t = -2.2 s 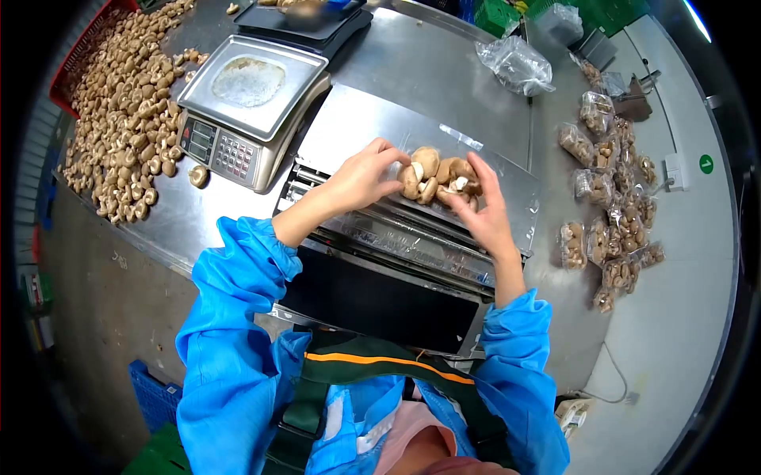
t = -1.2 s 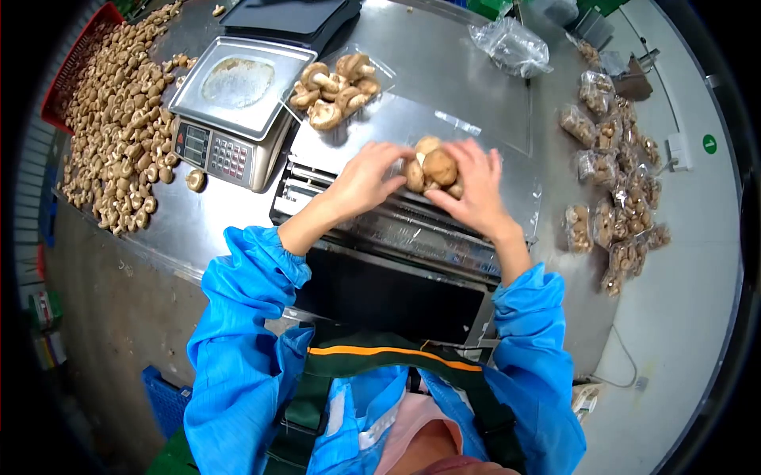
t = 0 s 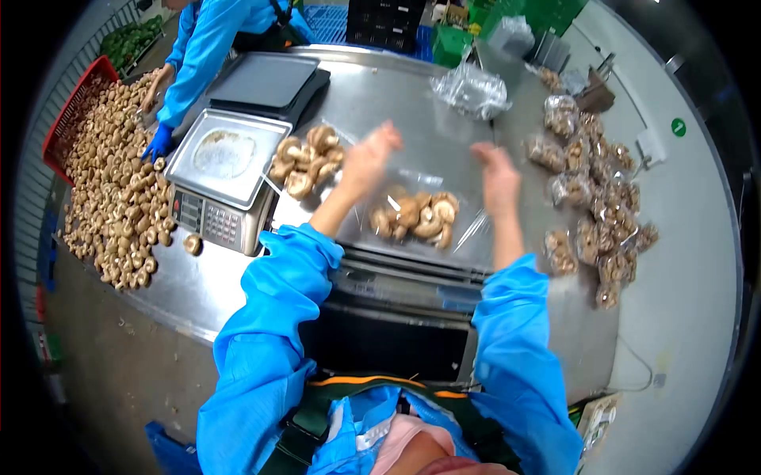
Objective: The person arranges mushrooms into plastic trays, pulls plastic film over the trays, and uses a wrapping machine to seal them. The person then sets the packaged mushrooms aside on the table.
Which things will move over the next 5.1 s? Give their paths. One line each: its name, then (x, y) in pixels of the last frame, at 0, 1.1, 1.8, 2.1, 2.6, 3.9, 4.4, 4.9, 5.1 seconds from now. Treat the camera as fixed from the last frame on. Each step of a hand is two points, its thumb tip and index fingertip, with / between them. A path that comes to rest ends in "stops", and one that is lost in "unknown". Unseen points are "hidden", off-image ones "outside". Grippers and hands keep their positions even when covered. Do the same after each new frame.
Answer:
clear plastic tray of mushrooms: (415, 217) (387, 335) (355, 394) (377, 390) (623, 196) hidden hidden hidden hidden
clear plastic tray of mushrooms: (308, 160) (308, 160) (308, 160) (308, 160) (324, 155) (411, 220) stops
clear plastic wrapping film: (426, 196) (388, 283) (388, 283) (388, 283) (388, 283) (388, 283) (388, 283) (395, 284) (386, 309)
left hand: (386, 143)/(394, 141) (317, 312)/(325, 321) (325, 385)/(332, 381) (356, 377)/(373, 378) (331, 179)/(311, 140) (375, 215)/(379, 201) (382, 236)/(392, 211) (342, 267)/(324, 270) (298, 294)/(288, 304)
right hand: (491, 156)/(479, 148) (451, 342)/(435, 341) (400, 381)/(394, 374) (408, 396)/(405, 365) (646, 226)/(635, 224) (422, 240)/(425, 212) (418, 257)/(440, 211) (459, 295)/(470, 302) (479, 332)/(486, 350)

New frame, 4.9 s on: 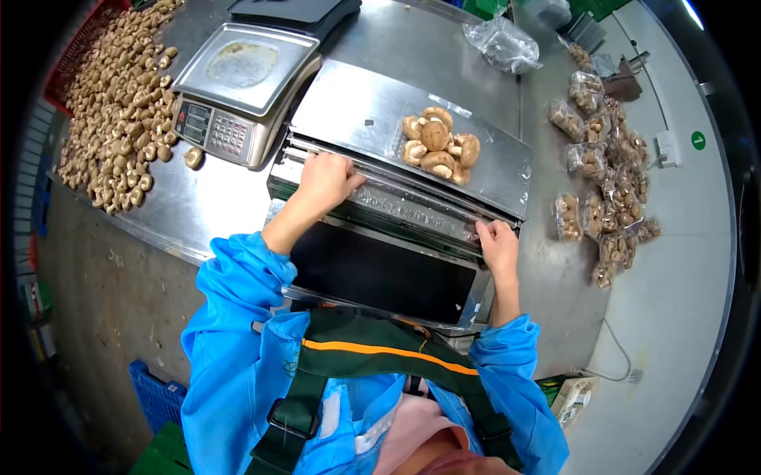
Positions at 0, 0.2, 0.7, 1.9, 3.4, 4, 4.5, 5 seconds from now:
clear plastic tray of mushrooms: (439, 145) (439, 145) (439, 145) (385, 265) hidden hidden hidden hidden
clear plastic tray of mushrooms: outside outside outside outside (436, 138) (444, 146) stops
clear plastic wrapping film: (410, 209) (402, 231) (454, 114) (412, 203) (412, 203) (412, 203) (414, 217) (471, 114)
left hand: (362, 178)/(341, 179) (313, 198)/(300, 209) (421, 35)/(435, 51) (324, 222)/(328, 236) (425, 169)/(461, 138) (431, 180)/(423, 107) (344, 182)/(332, 192) (401, 22)/(432, 33)
right hand: (477, 229)/(486, 239) (497, 269)/(501, 289) (532, 89)/(518, 83) (445, 295)/(436, 303) (493, 128)/(495, 102) (465, 159)/(481, 124) (492, 247)/(489, 257) (588, 117)/(585, 111)

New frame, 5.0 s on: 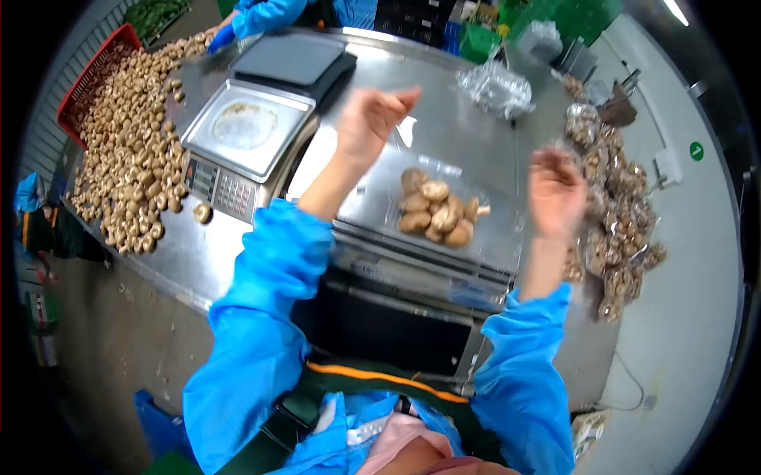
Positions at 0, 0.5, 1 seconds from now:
clear plastic tray of mushrooms: (438, 210) (435, 214) (390, 329)
clear plastic wrapping film: (449, 184) (428, 224) (376, 273)
left hand: (377, 98)/(406, 106) (413, 195)/(413, 175) (333, 315)/(344, 308)
right hand: (571, 168)/(565, 165) (477, 203)/(467, 202) (440, 326)/(429, 323)

